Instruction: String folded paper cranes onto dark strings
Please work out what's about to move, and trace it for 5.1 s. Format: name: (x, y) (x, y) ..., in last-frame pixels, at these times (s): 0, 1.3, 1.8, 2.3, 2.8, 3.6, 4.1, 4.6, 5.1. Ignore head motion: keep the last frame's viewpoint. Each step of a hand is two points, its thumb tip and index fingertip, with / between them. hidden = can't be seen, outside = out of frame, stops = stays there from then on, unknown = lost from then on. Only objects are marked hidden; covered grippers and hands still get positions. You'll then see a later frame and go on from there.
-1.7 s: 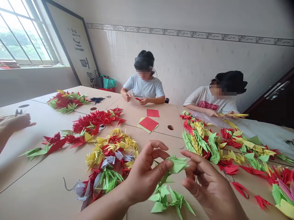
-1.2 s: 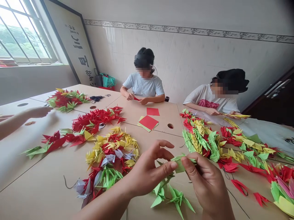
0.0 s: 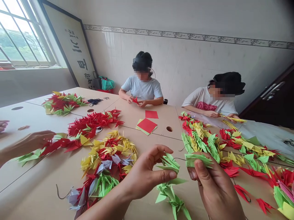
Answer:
left hand: (179, 175)/(172, 154) (175, 171)/(172, 147) (175, 173)/(173, 150) (175, 176)/(183, 155) (171, 174)/(175, 152) (174, 171)/(171, 155) (175, 170)/(172, 153) (183, 183)/(177, 158) (184, 180)/(177, 163)
right hand: (196, 158)/(189, 165) (186, 170)/(187, 162) unknown

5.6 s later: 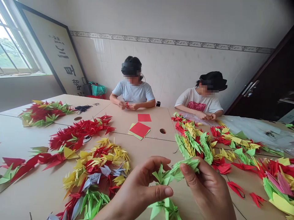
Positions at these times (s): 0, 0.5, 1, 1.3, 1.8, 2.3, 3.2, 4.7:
string of green paper cranes: (172, 177) (172, 177) (172, 178) (175, 179) (175, 188) (171, 185) (167, 181) (169, 185)
left hand: (176, 192)/(171, 165) (177, 190)/(170, 167) (175, 196)/(172, 167) (173, 192)/(168, 161) (169, 179)/(174, 170) (165, 172)/(176, 172) (171, 178)/(168, 189) (179, 191)/(174, 190)
right hand: (180, 161)/(185, 179) (179, 162)/(186, 178) (184, 160)/(188, 175) (189, 165)/(193, 181) (191, 186)/(188, 187) (179, 178)/(179, 185) (178, 178)/(179, 179) (186, 172)/(186, 176)

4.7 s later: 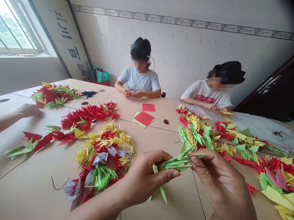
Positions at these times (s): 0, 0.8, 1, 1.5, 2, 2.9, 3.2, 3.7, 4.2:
string of green paper cranes: (172, 166) (169, 165) (169, 169) (168, 171) (166, 167) (162, 160) (163, 159) (169, 162) (167, 163)
left hand: (182, 172)/(176, 171) (176, 169)/(171, 173) (177, 173)/(172, 178) (176, 173)/(167, 177) (173, 170)/(163, 175) (169, 158)/(160, 166) (171, 157)/(164, 163) (175, 167)/(172, 167) (176, 167)/(168, 171)
right hand: (191, 157)/(190, 161) (191, 162)/(190, 163) (202, 165)/(199, 168) (223, 164)/(208, 170) (184, 167)/(183, 171) (192, 159)/(193, 169) (199, 151)/(197, 148) (185, 157)/(183, 164) (176, 167)/(172, 154)

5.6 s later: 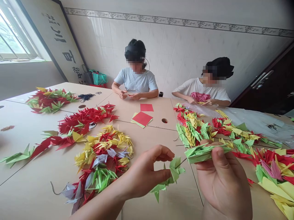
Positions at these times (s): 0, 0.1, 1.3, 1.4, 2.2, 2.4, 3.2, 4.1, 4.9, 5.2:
string of green paper cranes: (193, 159) (194, 159) (183, 167) (181, 168) (180, 161) (185, 158) (204, 155) (212, 156) (209, 159) (199, 163)
left hand: (173, 173)/(175, 160) (174, 176)/(179, 165) (181, 184)/(183, 169) (182, 186)/(186, 167) (174, 170)/(172, 139) (178, 180)/(169, 136) (174, 193)/(177, 164) (175, 176)/(172, 159) (169, 162)/(171, 148) (168, 158)/(170, 147)
right hand: (215, 146)/(208, 144) (216, 147)/(209, 144) (192, 160)/(192, 166) (187, 159)/(188, 169) (173, 164)/(176, 160) (178, 157)/(185, 155) (207, 149)/(214, 146) (220, 150)/(231, 148) (216, 156)/(228, 151) (203, 162)/(213, 157)

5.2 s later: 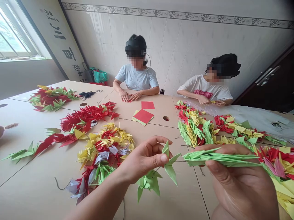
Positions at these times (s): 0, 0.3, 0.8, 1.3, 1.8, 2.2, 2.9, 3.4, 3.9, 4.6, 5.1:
string of green paper cranes: (202, 160) (196, 162) (184, 161) (182, 157) (183, 151) (186, 151) (208, 146) (213, 148) (218, 150) stops
left hand: (170, 155)/(172, 144) (171, 158)/(172, 148) (170, 162)/(170, 151) (171, 157)/(165, 156) (174, 154)/(167, 156) (175, 157)/(169, 150) (176, 187)/(176, 149) (176, 176)/(176, 158) (176, 171)/(174, 158) (167, 154)/(170, 139) (168, 149)/(170, 135)
right hand: (206, 159)/(217, 155) (193, 161)/(203, 157) (182, 162)/(186, 156) (180, 157)/(184, 152) (180, 151)/(185, 148) (179, 149)/(187, 148) (205, 139)/(213, 138) (216, 140)/(226, 141) (224, 141)/(239, 142) (216, 147)/(233, 146) unknown

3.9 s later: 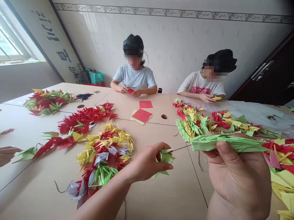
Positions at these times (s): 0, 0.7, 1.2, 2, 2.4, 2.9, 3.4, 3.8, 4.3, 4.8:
string of green paper cranes: (214, 145) (215, 147) (215, 147) (184, 147) (193, 144) (209, 144) (208, 143) (201, 143) (199, 144) (197, 145)
left hand: (174, 168)/(172, 156) (165, 151)/(168, 137) (166, 147)/(167, 132) (170, 153)/(168, 138) (174, 164)/(166, 132) (178, 172)/(175, 147) (169, 155)/(171, 143) (162, 150)/(172, 139) (168, 150)/(170, 140) (167, 148)/(166, 147)
right hand: (218, 136)/(232, 136) (211, 142)/(227, 140) unknown

